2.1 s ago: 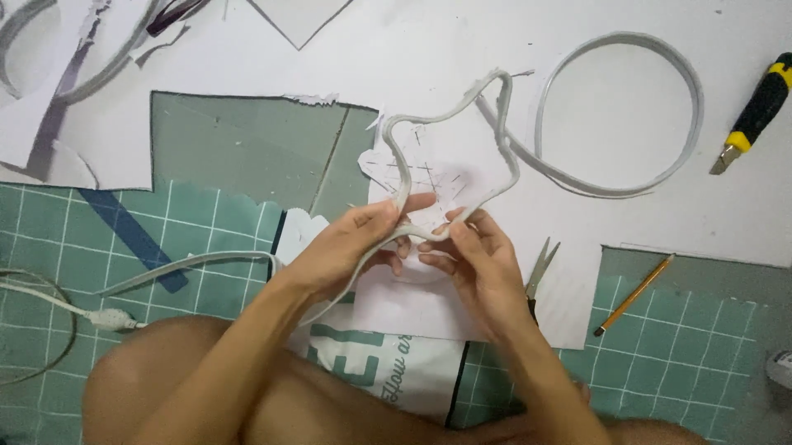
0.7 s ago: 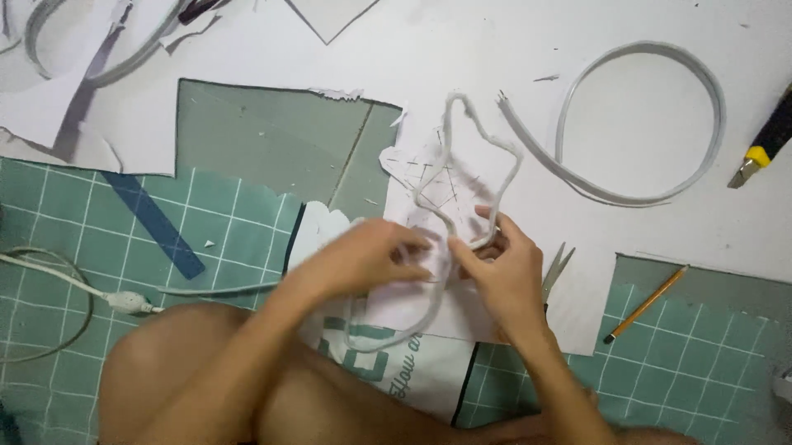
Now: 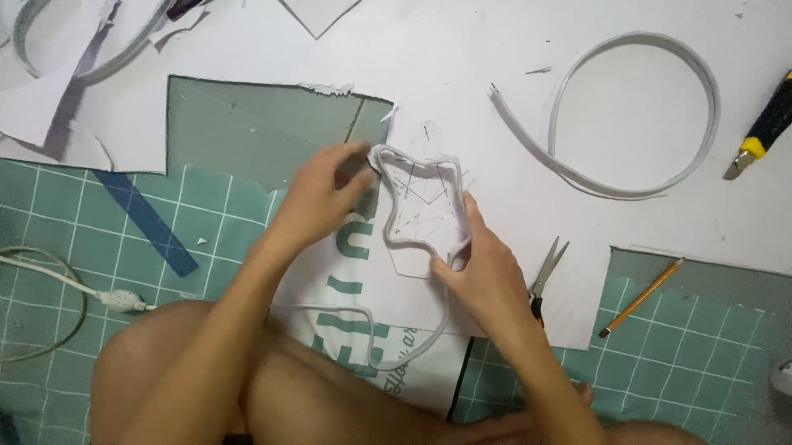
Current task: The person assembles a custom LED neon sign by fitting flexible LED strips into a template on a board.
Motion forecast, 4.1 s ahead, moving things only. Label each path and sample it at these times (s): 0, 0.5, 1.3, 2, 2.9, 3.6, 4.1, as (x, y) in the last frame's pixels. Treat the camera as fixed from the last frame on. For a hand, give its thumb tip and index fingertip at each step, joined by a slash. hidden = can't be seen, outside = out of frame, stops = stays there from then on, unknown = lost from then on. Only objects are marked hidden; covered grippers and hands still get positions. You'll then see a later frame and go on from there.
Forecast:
white LED strip bent into a star: (423, 210) (422, 211) (420, 199) (416, 198) (427, 200) (421, 246) (421, 241)
paper template with star sketch: (423, 200) (423, 200) (423, 200) (413, 197) (426, 200) (425, 237) (422, 234)
left hand: (377, 172)/(365, 149) (383, 178)/(377, 152) (377, 178)/(368, 158) (360, 161)/(355, 151) (373, 181)/(367, 145) (359, 220)/(368, 214) (365, 212)/(371, 203)
right hand: (435, 259)/(470, 198) (436, 256)/(472, 197) (435, 233)/(473, 183) (438, 233)/(479, 176) (438, 236)/(477, 178) (446, 291)/(464, 212) (446, 278)/(466, 203)

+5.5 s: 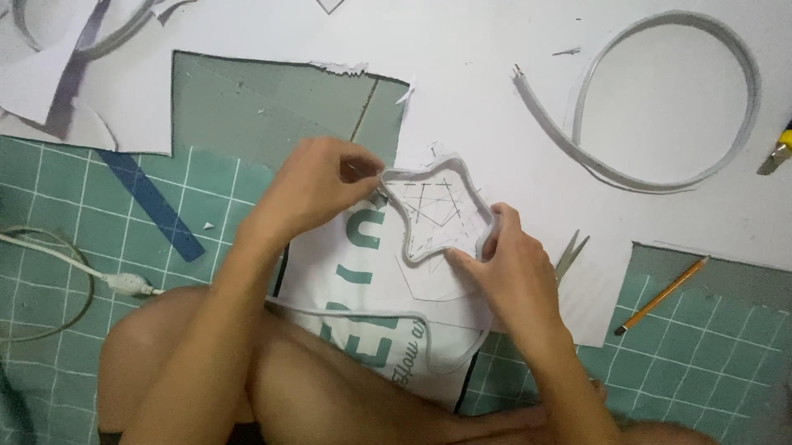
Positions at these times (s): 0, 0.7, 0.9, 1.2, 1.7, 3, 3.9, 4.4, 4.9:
white LED strip bent into a star: (436, 216) (434, 208) (431, 209) (425, 209) (421, 210) (423, 207) (430, 204) (429, 207) (431, 196)
left hand: (373, 185)/(377, 171) (377, 192)/(377, 177) (378, 201)/(379, 174) (367, 203)/(366, 182) (364, 189)/(358, 180) (367, 193)/(366, 175) (366, 193)/(365, 163) (373, 200)/(372, 180) (378, 183)/(379, 157)
right hand: (453, 255)/(499, 212) (447, 253)/(494, 199) (445, 252)/(488, 196) (444, 251)/(478, 197) (445, 248)/(476, 191) (446, 237)/(479, 201) (461, 253)/(484, 214) (464, 244)/(477, 218) (464, 244)/(480, 218)

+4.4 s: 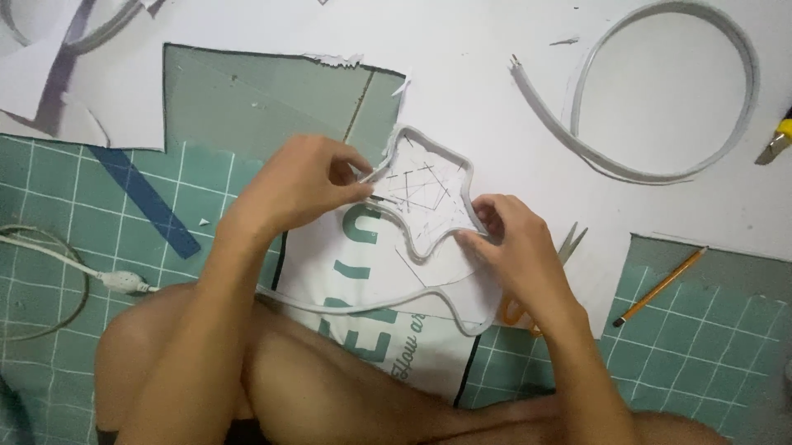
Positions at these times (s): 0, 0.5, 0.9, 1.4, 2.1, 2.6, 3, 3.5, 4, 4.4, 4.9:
white LED strip bent into a star: (424, 200) (427, 190) (453, 204) (466, 185) (442, 202) (435, 196) (438, 215) (445, 196) (449, 192) (439, 193) (443, 185)
left hand: (367, 194)/(366, 173) (372, 177)/(373, 150) (405, 169)/(409, 132) (397, 199)/(394, 180) (378, 212)/(376, 201) (364, 185)/(362, 166) (380, 215)/(374, 199) (389, 183)/(384, 146) (406, 183)/(398, 158) (393, 177)/(388, 162) (389, 206)/(398, 177)
right hand: (461, 237)/(474, 211) (461, 238)/(477, 211) (485, 199)/(514, 184) (518, 185)/(486, 210) (487, 206)/(504, 184) (464, 225)/(478, 222) (474, 223)/(489, 220) (484, 229)/(527, 176) (462, 229)/(504, 174) (456, 236)/(493, 175) (473, 217)/(514, 156)

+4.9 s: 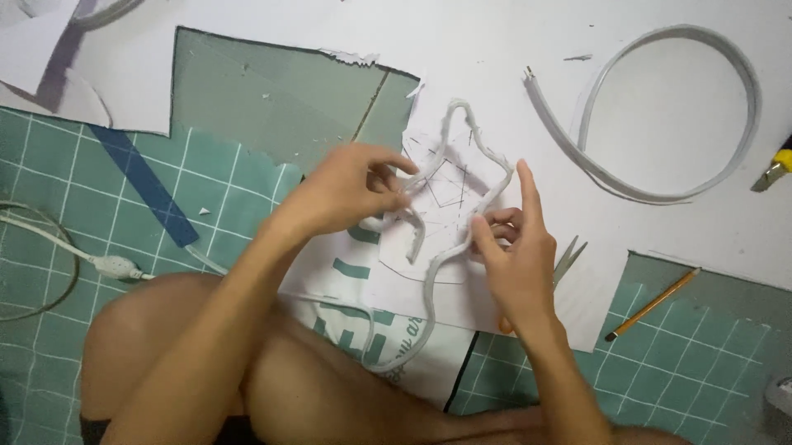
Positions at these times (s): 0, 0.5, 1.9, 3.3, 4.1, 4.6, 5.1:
white LED strip bent into a star: (455, 188) (469, 174) (446, 168) (423, 178) (447, 206) (439, 188) (451, 171)
left hand: (400, 204)/(411, 175) (422, 206)/(425, 180) (450, 192)/(440, 177) (389, 114)/(379, 92) (442, 188)/(441, 163) (398, 155)/(397, 151) (405, 136)/(400, 124)
right hand: (482, 222)/(526, 165) (490, 210)/(541, 151) (475, 216)/(475, 195) (457, 250)/(469, 194) (464, 233)/(481, 177) (480, 229)/(495, 174) (485, 228)/(508, 174)

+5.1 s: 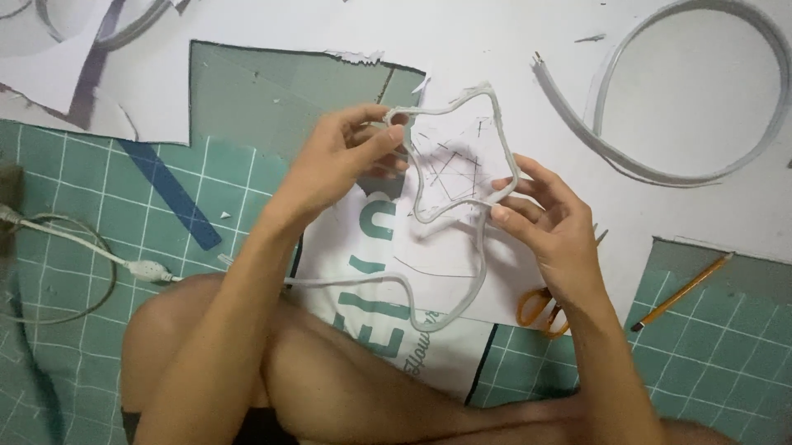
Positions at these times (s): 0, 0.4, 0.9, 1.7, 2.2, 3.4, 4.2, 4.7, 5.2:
white LED strip bent into a star: (455, 161) (451, 162) (453, 168) (449, 185) (453, 176) (458, 203) (448, 202) (439, 213) (442, 202)
left hand: (405, 130)/(402, 119) (408, 147)/(399, 122) (415, 154)/(402, 135) (398, 157)/(392, 158) (407, 153)/(404, 143) (433, 181)/(433, 136) (422, 195)/(428, 137) (410, 176)/(410, 143) (417, 171)/(417, 133)
right hand: (494, 216)/(517, 160) (486, 215)/(509, 161) (485, 211)/(509, 162) (474, 217)/(502, 173) (477, 217)/(510, 166) (485, 209)/(513, 182) (489, 206)/(512, 170) (480, 210)/(500, 167) (477, 211)/(497, 171)

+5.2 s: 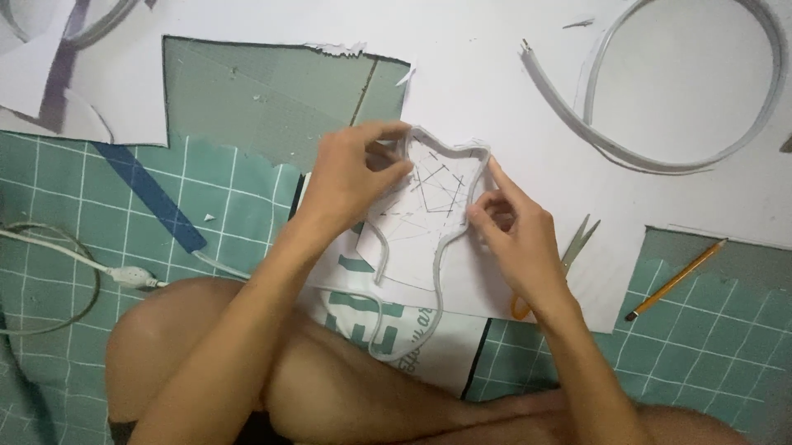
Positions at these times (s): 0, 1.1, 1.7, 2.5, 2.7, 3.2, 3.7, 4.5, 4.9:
white LED strip bent into a star: (433, 200) (442, 209) (440, 213) (435, 220) (437, 220) (426, 227) (427, 226) (427, 226) (438, 241)
paper template with star sketch: (427, 208) (434, 212) (435, 213) (431, 223) (433, 222) (421, 231) (421, 230) (421, 233) (431, 242)
left hand: (406, 170)/(405, 130) (425, 174)/(421, 138) (401, 163)/(429, 137) (415, 162)/(425, 141) (415, 166)/(433, 133) (396, 169)/(418, 150) (393, 184)/(410, 151) (392, 197)/(401, 158) (395, 239)/(410, 196)
right hand: (470, 208)/(490, 166) (469, 213)/(497, 169) (473, 199)/(496, 163) (478, 192)/(498, 159) (476, 193)/(498, 154) (463, 198)/(484, 156) (471, 196)/(490, 154) (471, 199)/(490, 155) (484, 225)/(515, 169)

